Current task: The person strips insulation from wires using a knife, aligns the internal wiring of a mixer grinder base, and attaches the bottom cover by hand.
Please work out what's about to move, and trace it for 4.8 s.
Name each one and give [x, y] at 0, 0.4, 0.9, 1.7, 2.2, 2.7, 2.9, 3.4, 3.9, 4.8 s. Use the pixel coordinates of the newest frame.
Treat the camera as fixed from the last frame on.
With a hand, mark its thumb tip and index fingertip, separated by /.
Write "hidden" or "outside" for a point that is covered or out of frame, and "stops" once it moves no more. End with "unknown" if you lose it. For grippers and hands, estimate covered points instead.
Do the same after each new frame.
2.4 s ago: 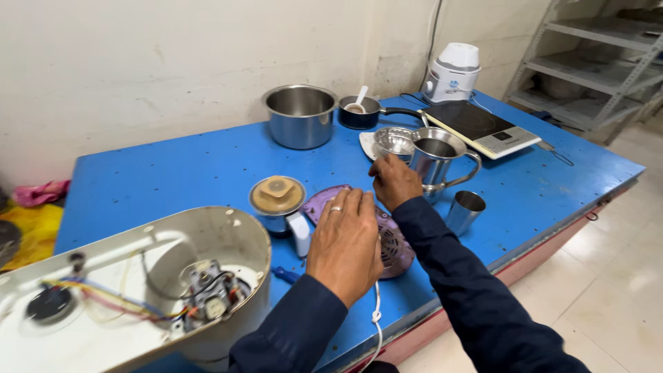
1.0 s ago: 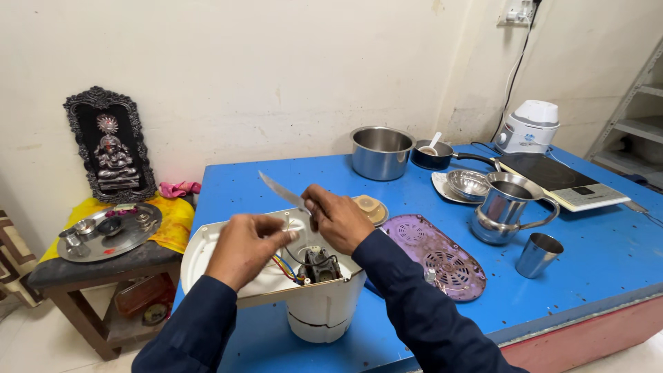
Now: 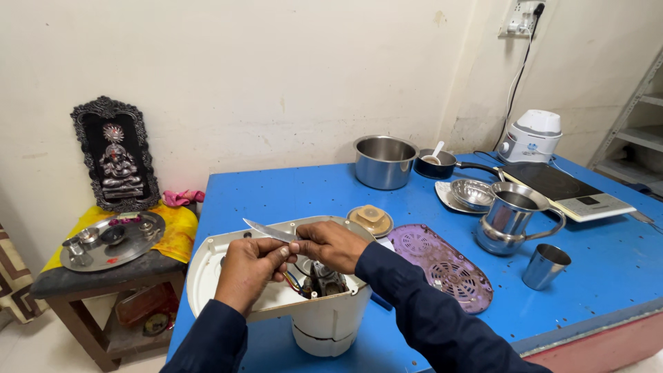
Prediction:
left hand: [292, 249]/[298, 249] [293, 249]/[297, 248] [286, 249]/[287, 249] [287, 252]/[293, 255] [287, 255]/[295, 257] [284, 242]/[294, 246] [286, 243]/[295, 248] [287, 244]/[293, 260] [261, 221]/[255, 242] [271, 220]/[271, 241]
right hand: [291, 245]/[306, 252] [291, 245]/[299, 254] [286, 245]/[288, 263] [298, 237]/[309, 266] [306, 234]/[313, 263] [297, 247]/[289, 245] [296, 244]/[291, 252] [297, 234]/[302, 261] [272, 219]/[294, 236] [280, 215]/[304, 235]

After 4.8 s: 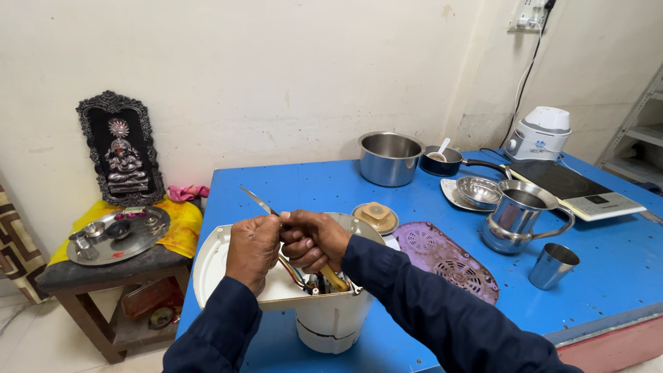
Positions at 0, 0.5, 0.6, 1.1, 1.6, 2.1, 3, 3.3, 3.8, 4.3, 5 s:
knife with yellow handle: [285, 225] [286, 221] [293, 220] [305, 221] [303, 221] [300, 223] [302, 228] [280, 217] [280, 216] [283, 213] [301, 243]
left hand: [276, 217]/[275, 239] [273, 216]/[268, 240] [270, 218]/[262, 241] [281, 218]/[288, 231] [291, 230]/[289, 227] [289, 233]/[289, 232] [276, 221]/[277, 238] [265, 203]/[269, 218] [265, 204]/[265, 224] [263, 202]/[263, 222] [249, 193]/[248, 219]
right hand: [284, 212]/[308, 233] [286, 209]/[310, 231] [289, 203]/[312, 226] [306, 215]/[307, 229] [303, 225]/[308, 237] [293, 215]/[303, 240] [293, 213]/[319, 237] [275, 204]/[294, 229] [279, 202]/[297, 227] [282, 198]/[298, 226] [292, 185]/[296, 217]

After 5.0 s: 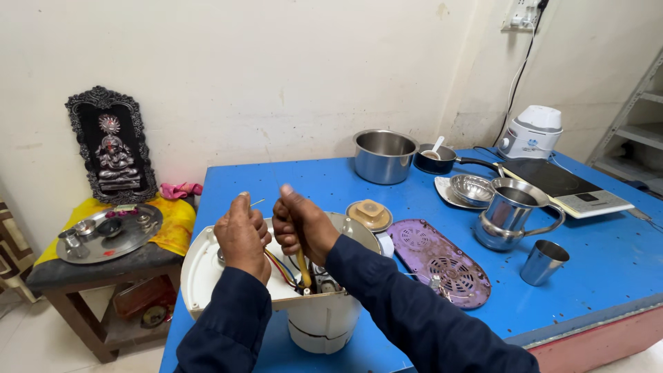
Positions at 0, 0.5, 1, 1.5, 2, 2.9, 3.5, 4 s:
knife with yellow handle: [297, 243] [272, 217] [273, 217] [269, 219] [312, 206] [296, 221] [408, 253] hidden
left hand: [244, 194]/[243, 221] [251, 209]/[262, 230] [254, 210]/[265, 227] [256, 214]/[259, 231] [236, 214]/[232, 233] [276, 212]/[285, 222] [385, 260]/[379, 245] [393, 269]/[391, 264]
right hand: [287, 185]/[292, 217] [264, 219]/[262, 238] [267, 216]/[265, 240] [267, 216]/[269, 246] [307, 180]/[309, 208] [299, 219]/[287, 217] [387, 243]/[389, 238] [372, 303]/[372, 295]

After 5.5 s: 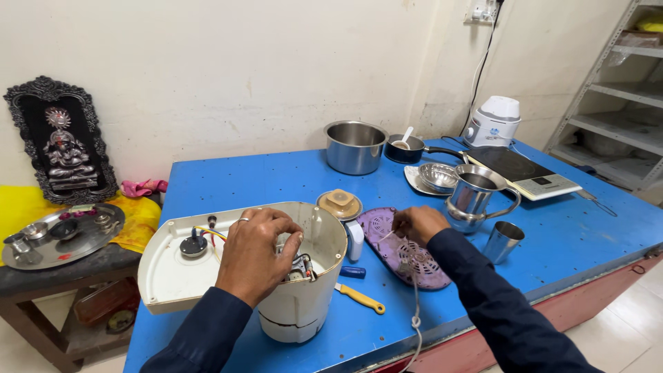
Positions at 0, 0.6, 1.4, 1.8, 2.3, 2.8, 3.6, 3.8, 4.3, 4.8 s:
white power cord: [416, 319] [368, 286] [322, 269] [313, 276] [315, 272] [315, 271] [319, 275] [318, 277] [317, 273] [321, 279]
mixer grinder internal wires: [215, 235] [261, 262] [258, 264] [258, 264] [258, 264] [258, 264] [253, 256] stops
left hand: [296, 238]/[297, 237] [280, 200]/[277, 198] [298, 205]/[305, 203] [290, 224]/[293, 219] [249, 228]/[247, 224] [227, 221]/[235, 219] [230, 222]/[230, 208] [248, 227]/[243, 222] [222, 207]/[230, 203] [200, 201]/[203, 189]
right hand: [402, 230]/[397, 229] [369, 141]/[360, 137] [303, 141]/[292, 147] [306, 251]/[290, 229] [308, 253]/[296, 258] [302, 246]/[286, 240] [252, 191]/[244, 189] [254, 189]/[246, 187] [258, 186]/[250, 182] [242, 211]/[236, 205]

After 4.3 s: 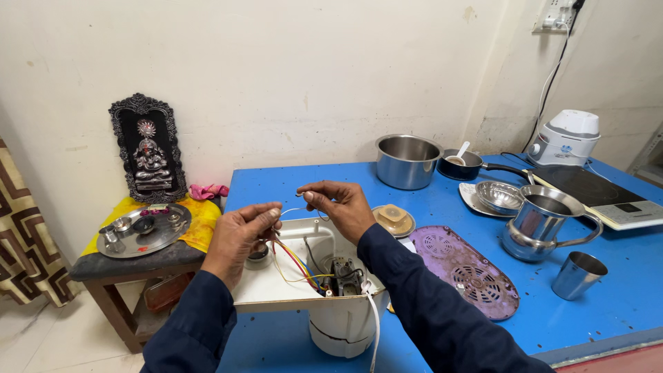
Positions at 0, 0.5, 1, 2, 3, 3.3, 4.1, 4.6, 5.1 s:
left hand: [273, 214]/[279, 210] [254, 207]/[256, 196] [242, 214]/[243, 205] [244, 221]/[247, 210] [247, 222]/[248, 211] [247, 222]/[250, 211] [247, 225]/[251, 211] [253, 231]/[254, 211] [259, 233]/[262, 216]
right hand: [307, 195]/[300, 191] [292, 220]/[286, 213] [284, 236]/[276, 228] [297, 211]/[293, 210] [310, 202]/[305, 204] [310, 209]/[306, 211] [305, 262]/[307, 237] [315, 257]/[306, 235] [301, 225]/[293, 212]

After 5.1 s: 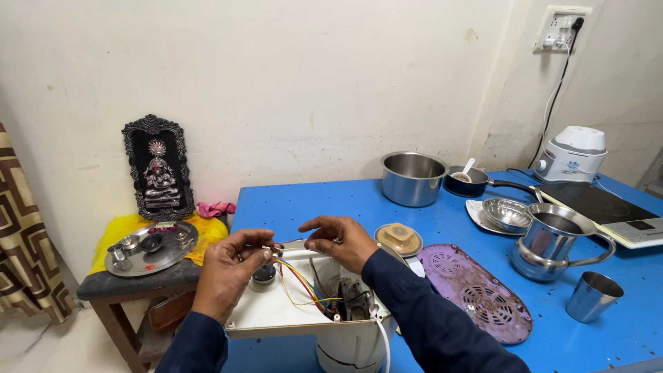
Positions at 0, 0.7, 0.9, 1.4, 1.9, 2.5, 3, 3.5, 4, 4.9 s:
mixer grinder internal wires: [306, 283] [306, 283] [306, 283] [306, 283] [306, 283] [306, 283] [306, 283] [306, 283] [306, 283] [325, 305]
left hand: [268, 252]/[271, 236] [260, 245]/[261, 234] [262, 247]/[264, 233] [252, 251]/[263, 232] [260, 246]/[262, 233] [260, 245]/[264, 240] [259, 245]/[264, 239] [259, 245]/[266, 238] [262, 245]/[267, 239] [332, 293]/[335, 285]
right hand: [310, 244]/[302, 231] [328, 221]/[324, 227] [330, 222]/[325, 229] [326, 225]/[324, 230] [324, 229]/[322, 231] [325, 232]/[321, 227] [330, 233]/[325, 233] [331, 234]/[325, 231] [326, 239]/[322, 232] [336, 230]/[334, 230]

